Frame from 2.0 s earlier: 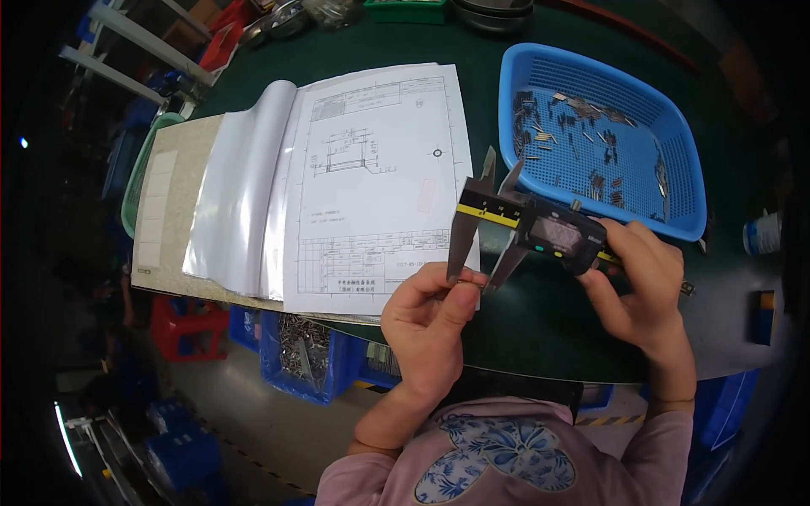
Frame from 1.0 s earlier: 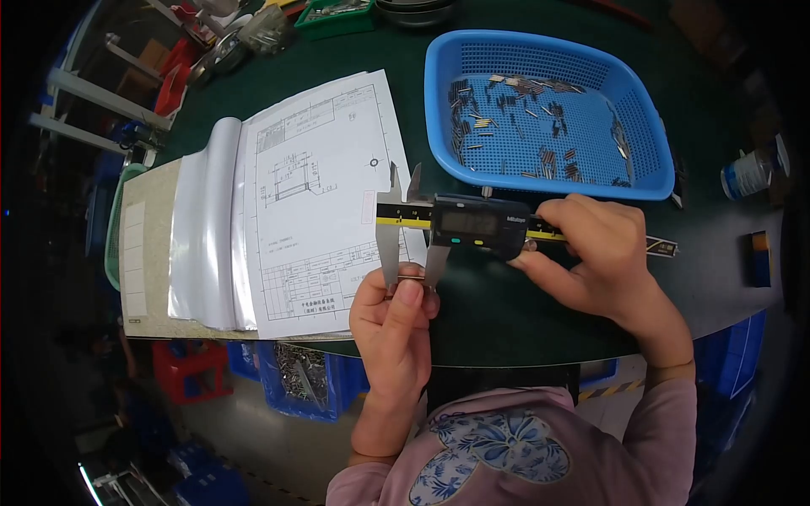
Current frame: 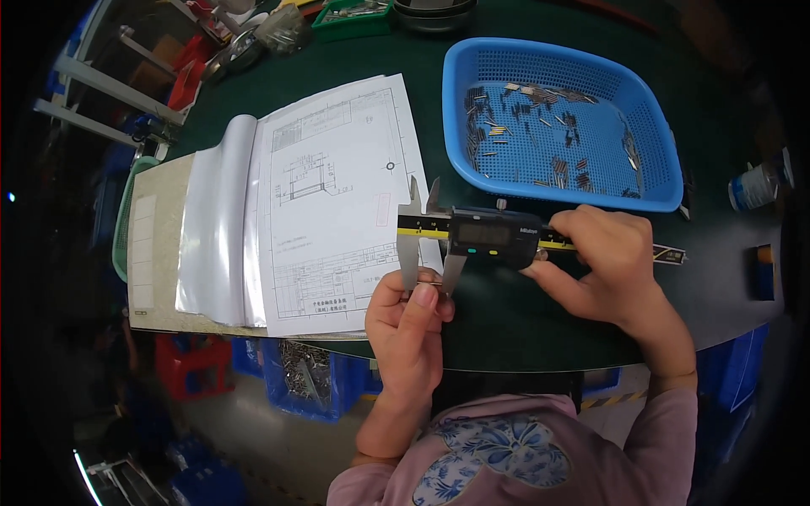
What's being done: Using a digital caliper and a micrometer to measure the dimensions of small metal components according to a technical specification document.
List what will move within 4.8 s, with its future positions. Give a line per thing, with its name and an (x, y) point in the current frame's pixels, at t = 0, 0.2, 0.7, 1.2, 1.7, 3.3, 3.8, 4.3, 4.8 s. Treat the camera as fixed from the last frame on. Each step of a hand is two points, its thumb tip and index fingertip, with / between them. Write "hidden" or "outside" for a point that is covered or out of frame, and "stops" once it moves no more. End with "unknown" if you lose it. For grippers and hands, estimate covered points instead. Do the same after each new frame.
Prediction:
digital caliper: (495, 235) (503, 237) (485, 238) (504, 192) (514, 145) (492, 144) (511, 147) (521, 168) (504, 187)
small metal pin: (430, 283) (434, 286) (409, 297) (418, 287) (409, 286) (404, 282) (397, 273) (403, 266) (414, 268)
left hand: (424, 289)/(422, 274) (425, 291)/(424, 277) (402, 299)/(406, 291) (411, 290)/(414, 287) (408, 293)/(407, 279) (400, 290)/(402, 277) (391, 281)/(394, 270) (395, 274)/(397, 259) (405, 279)/(408, 261)
right hand: (537, 265)/(562, 234) (539, 270)/(562, 236) (515, 271)/(532, 228) (528, 237)/(534, 192) (538, 180)/(542, 152) (521, 175)/(527, 148) (528, 184)/(539, 147) (527, 209)/(547, 165) (517, 222)/(538, 186)

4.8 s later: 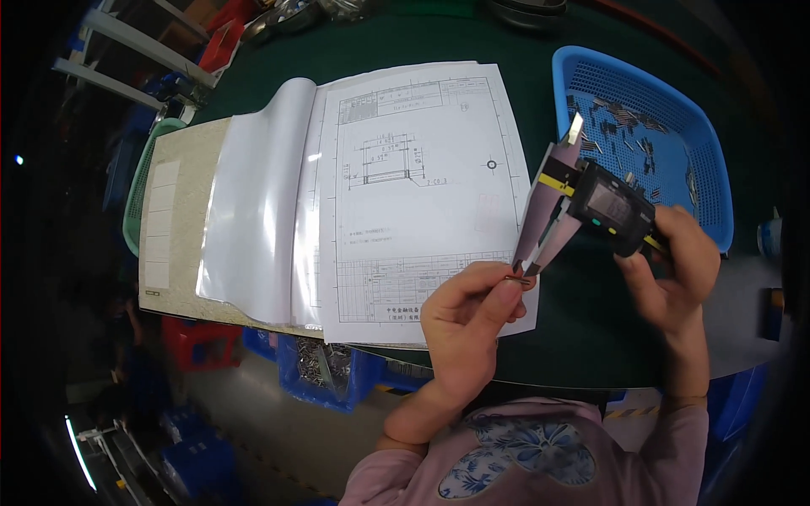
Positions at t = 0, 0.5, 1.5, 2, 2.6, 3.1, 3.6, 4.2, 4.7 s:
digital caliper: (613, 209) (593, 219) (586, 210) (581, 217) (579, 215) (569, 213) (584, 210) (567, 304) (551, 312)
small metal pin: (518, 280) (512, 281) (503, 277) (490, 275) (492, 276) (489, 276) (503, 275) (487, 270) (481, 271)
left hand: (507, 291)/(510, 272) (506, 294)/(509, 274) (493, 286)/(495, 267) (479, 284)/(479, 263) (480, 284)/(480, 263) (479, 282)/(482, 263) (490, 281)/(491, 265) (481, 277)/(479, 263) (476, 280)/(478, 264)
right hand: (620, 246)/(644, 215) (607, 258)/(642, 227) (609, 251)/(637, 219) (603, 254)/(631, 225) (602, 253)/(633, 223) (601, 251)/(634, 229) (605, 249)/(634, 226) (590, 311)/(638, 270) (584, 319)/(627, 275)

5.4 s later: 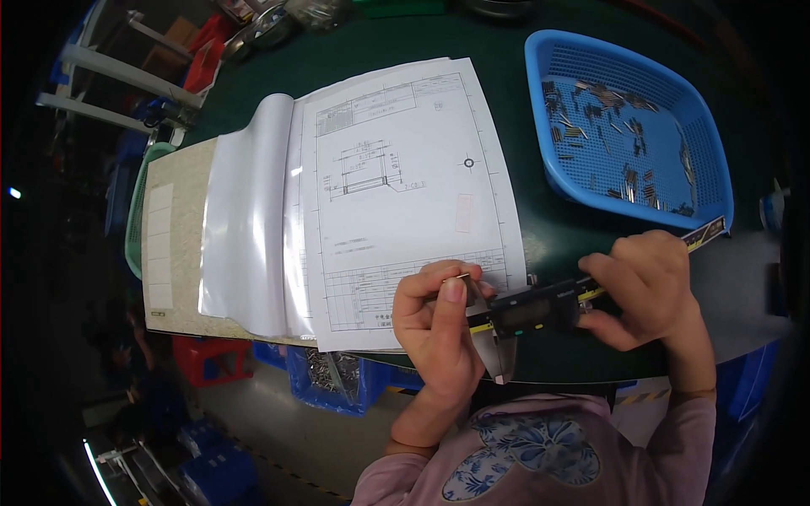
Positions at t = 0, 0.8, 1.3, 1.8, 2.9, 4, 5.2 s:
digital caliper: (534, 311) (535, 313) (537, 311) (527, 315) (328, 199) (412, 81) (412, 81)
digital micrometer: hidden hidden hidden hidden (718, 176) hidden (735, 215)
small metal pin: (461, 277) (461, 278) (462, 274) (453, 275) hidden (527, 315) hidden
left hand: (453, 286)/(449, 273) (452, 284)/(452, 270) (455, 282)/(454, 264) (447, 285)/(446, 267) (291, 373)/(286, 349) (513, 328)/(530, 304) (587, 291)/(588, 293)
right hand: (579, 317)/(605, 266) (571, 314)/(614, 272) (574, 309)/(614, 269) (568, 311)/(605, 271) (375, 218)/(367, 198) (728, 181)/(728, 174) (738, 187)/(734, 197)

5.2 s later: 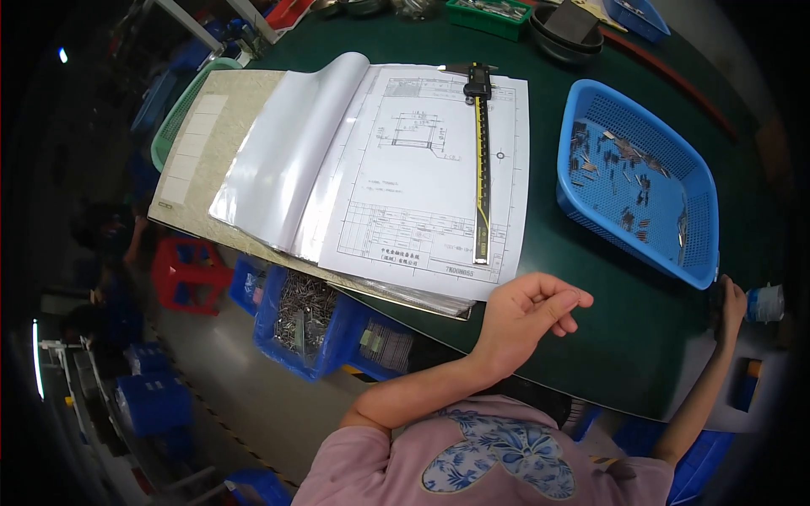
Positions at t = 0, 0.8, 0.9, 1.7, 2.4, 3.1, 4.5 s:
digital micrometer: (718, 296) (681, 309) (681, 311) (669, 316) (663, 317) (648, 320) (670, 311)
small metal pin: hidden (607, 335) (608, 337) (606, 350) (605, 350) (597, 343) (597, 351)
left hand: (570, 295)/(571, 300) (607, 325)/(603, 331) (608, 327)/(603, 332) (608, 338)/(602, 342) (608, 339)/(600, 342) (600, 334)/(595, 338) (594, 345)/(591, 345)
right hand: (728, 277)/(722, 286) (689, 280)/(655, 291) (689, 281)/(653, 294) (685, 283)/(645, 300) (680, 282)/(641, 296) (682, 285)/(634, 301) (687, 285)/(639, 309)

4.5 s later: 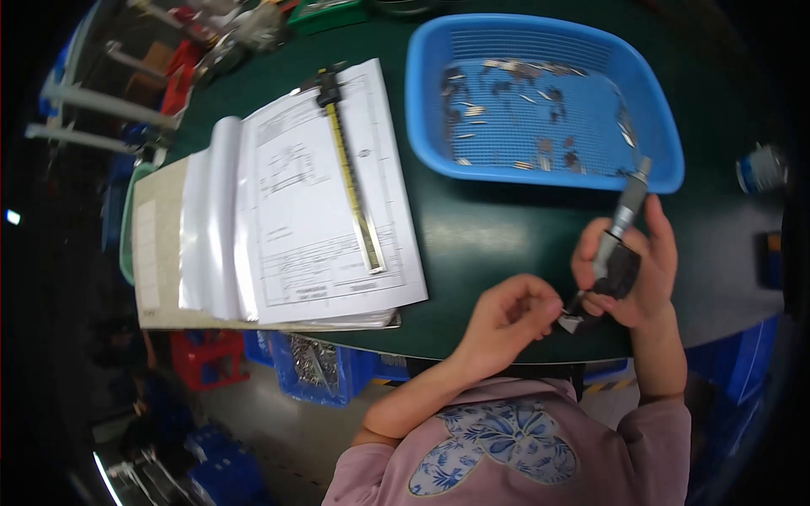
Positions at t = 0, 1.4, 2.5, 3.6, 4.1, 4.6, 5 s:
digital micrometer: (614, 257) (613, 256) (594, 260) (563, 316) (561, 296) (568, 295) (579, 291)
small metal pin: (563, 310) (568, 309) (544, 314) (549, 276) (555, 287) (558, 292) (571, 280)
left hand: (556, 305)/(555, 304) (559, 301)/(558, 301) (540, 302)/(539, 304) (543, 268)/(561, 279) (546, 276)/(559, 282) (550, 280)/(563, 287) (557, 271)/(573, 278)
right hand: (653, 194)/(594, 250) (643, 196)/(590, 240) (626, 199)/(567, 244) (562, 310)/(565, 291) (570, 291)/(572, 271) (570, 285)/(578, 270) (576, 277)/(583, 263)

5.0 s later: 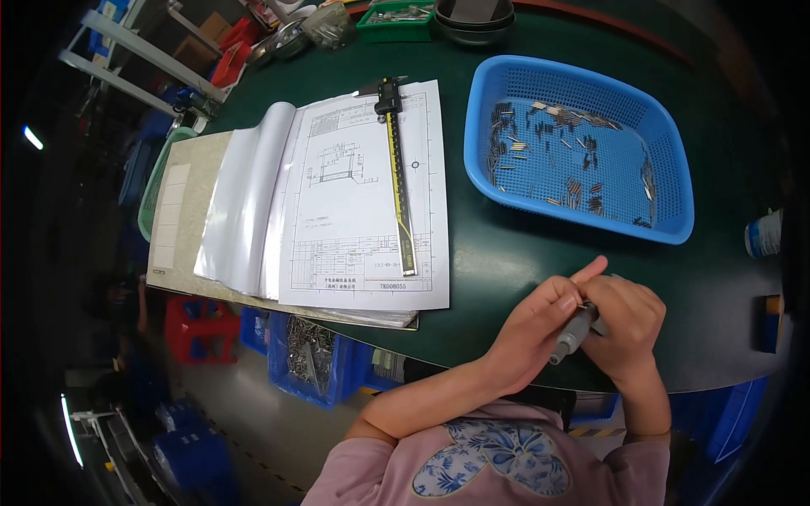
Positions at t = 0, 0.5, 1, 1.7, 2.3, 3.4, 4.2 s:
digital micrometer: (586, 318) (608, 314) (611, 306) (622, 290) (615, 289) (614, 290) (627, 292)
small metal pin: (581, 305) (562, 270) (577, 291) (567, 326) (559, 327) (560, 327) (583, 335)
left hand: (570, 294)/(583, 303) (549, 262)/(560, 269) (566, 288)/(570, 288) (564, 321)/(564, 317) (556, 322)/(557, 318) (559, 318)/(558, 320) (576, 328)/(575, 330)
right hand: (584, 306)/(593, 292) (590, 301)/(604, 292) (581, 311)/(595, 293) (653, 243)/(603, 271) (653, 233)/(593, 272) (652, 239)/(593, 270) (661, 245)/(611, 272)

